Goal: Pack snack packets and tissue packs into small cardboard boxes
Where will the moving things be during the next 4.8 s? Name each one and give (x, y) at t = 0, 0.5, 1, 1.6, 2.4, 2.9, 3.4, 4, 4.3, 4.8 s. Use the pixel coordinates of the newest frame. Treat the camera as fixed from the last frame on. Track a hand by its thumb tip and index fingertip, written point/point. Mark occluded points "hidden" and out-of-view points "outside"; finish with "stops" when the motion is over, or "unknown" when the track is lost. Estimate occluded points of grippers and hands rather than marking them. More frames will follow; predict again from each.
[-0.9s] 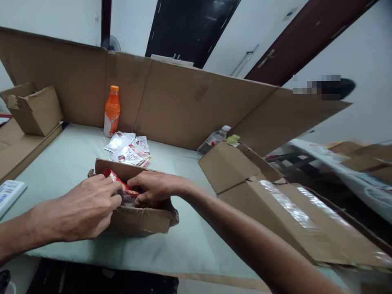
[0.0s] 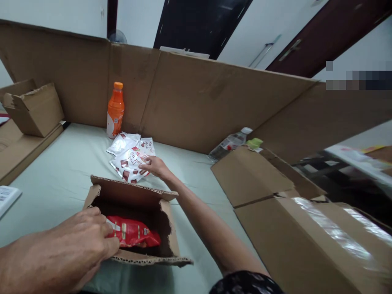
small cardboard box with torn flaps: (135, 225) (134, 222) (134, 217) (135, 221) (132, 222) (133, 219) (131, 220) (131, 217) (131, 219) (129, 220)
white Super Meal packet: (130, 166) (122, 163) (202, 146) (114, 198) (129, 211) (129, 211) (129, 211) (129, 211) hidden hidden
pink snack packet: (137, 168) (137, 168) (137, 168) (137, 168) (137, 165) (177, 160) (122, 208) (111, 219) (115, 217) hidden
left hand: (103, 254)/(105, 264) (101, 252)/(107, 256) (100, 245)/(100, 255) (90, 252)/(94, 261) (94, 241)/(105, 233) (98, 245)/(102, 237) (94, 245)/(92, 259) (80, 247)/(86, 256) (75, 239)/(86, 228) (88, 216)/(95, 199)
right hand: (138, 166)/(142, 165) (133, 173)/(135, 168) (226, 183)/(235, 169) (143, 211)/(122, 209) (141, 164)/(144, 162) (182, 174)/(184, 176) (146, 207)/(140, 214) (130, 227)/(116, 212) (130, 221)/(116, 217) (155, 210)/(151, 184)

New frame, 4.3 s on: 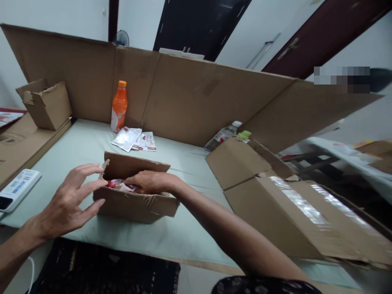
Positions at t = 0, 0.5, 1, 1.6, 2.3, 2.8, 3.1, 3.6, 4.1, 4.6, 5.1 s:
small cardboard box with torn flaps: (136, 192) (135, 191) (130, 190) (191, 173) (223, 157) (216, 160) stops
small cardboard box with barcode flap: (47, 105) (47, 105) (47, 105) (47, 105) (47, 105) (47, 105) (55, 112) (78, 142) (136, 182) (139, 192) (137, 192)
silvery white packet: (126, 139) (126, 139) (126, 139) (126, 139) (126, 139) (126, 139) (126, 139) (126, 139) (126, 139) (127, 139) (157, 142)
left hand: (97, 194)/(106, 184) (104, 183)/(109, 171) (102, 197)/(112, 178) (169, 159)/(177, 150) (194, 186)/(195, 180) (86, 160)/(86, 154) (51, 108)/(41, 98) (55, 136)/(51, 142) (99, 182)/(103, 188) (99, 194)/(109, 182) (100, 188)/(108, 183)
right hand: (135, 192)/(124, 191) (156, 178)/(153, 160) (150, 215)/(141, 185) (205, 185)/(205, 170) (217, 175)/(234, 167) (128, 219)/(120, 204) (124, 213)/(118, 199) (131, 195)/(129, 184) (171, 171)/(156, 170) (136, 137)/(141, 135) (161, 139)/(163, 141)

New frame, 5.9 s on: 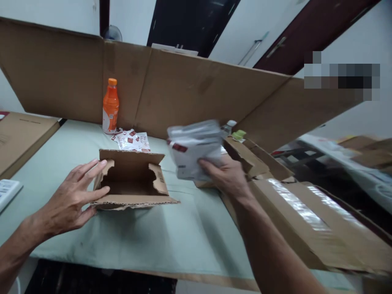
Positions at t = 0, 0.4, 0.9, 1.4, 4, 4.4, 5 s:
small cardboard box with barcode flap: (132, 181) (130, 186) (124, 191) (129, 190) hidden (134, 189) (131, 197)
silvery white packet: (196, 150) (160, 151) (107, 175) (117, 178) (127, 198) (127, 198) hidden
white Super Meal packet: (136, 142) (136, 142) (136, 142) (136, 142) (169, 174) (225, 147) (132, 174)
left hand: (92, 199)/(108, 192) (85, 196)/(95, 198) (78, 197)/(86, 180) (80, 197)/(89, 185) unknown
right hand: (189, 165)/(189, 169) (166, 162)/(176, 172) (125, 179)/(130, 185) (141, 185)/(139, 192) (169, 172)/(168, 171) (212, 155)/(212, 163) (130, 170)/(126, 174)

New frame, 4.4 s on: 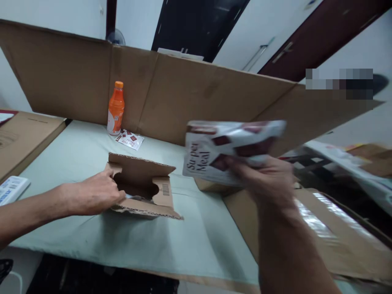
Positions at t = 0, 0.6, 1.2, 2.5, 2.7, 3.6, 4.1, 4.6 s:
small cardboard box with barcode flap: (141, 188) (134, 209) (136, 201) (144, 189) (168, 193) (275, 220) (284, 237) (284, 237)
white Super Meal packet: (232, 151) (136, 177) (128, 185) hidden hidden hidden hidden hidden
left hand: (103, 194)/(109, 205) (110, 197)/(109, 206) (108, 195)/(111, 204) (105, 193)/(114, 173) (111, 190)/(124, 174) (230, 229)/(228, 218) (213, 281)/(198, 232) outside/(197, 257)
right hand: (219, 158)/(218, 166) (138, 170)/(133, 174) (136, 185)/(134, 190) (151, 210)/(147, 183) (161, 212)/(158, 186) (259, 237)/(300, 234) (182, 176)/(179, 172) (195, 150)/(197, 150)

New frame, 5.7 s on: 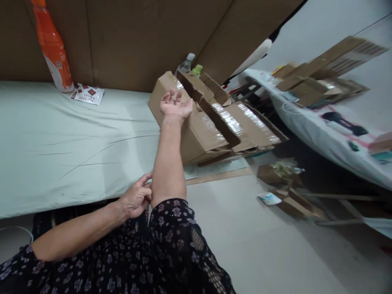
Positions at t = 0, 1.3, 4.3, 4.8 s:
small cardboard box with torn flaps: (167, 94) (167, 94) (160, 103) (125, 143)
small cardboard box with barcode flap: (202, 137) (172, 134) outside outside
left hand: (155, 194)/(159, 175) (114, 176)/(116, 163) unknown
right hand: (187, 100)/(180, 90) (173, 127)/(169, 124) (163, 97)/(163, 94) (148, 166)/(148, 172)

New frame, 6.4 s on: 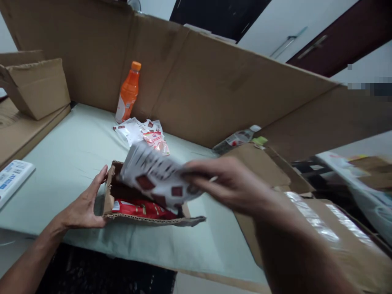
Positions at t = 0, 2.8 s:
small cardboard box with torn flaps: (146, 200) (48, 109)
white Super Meal packet: (158, 177) (162, 134)
small plain cardboard box: (254, 162) (232, 165)
right hand: (180, 174)/(173, 181) (246, 168)/(243, 169)

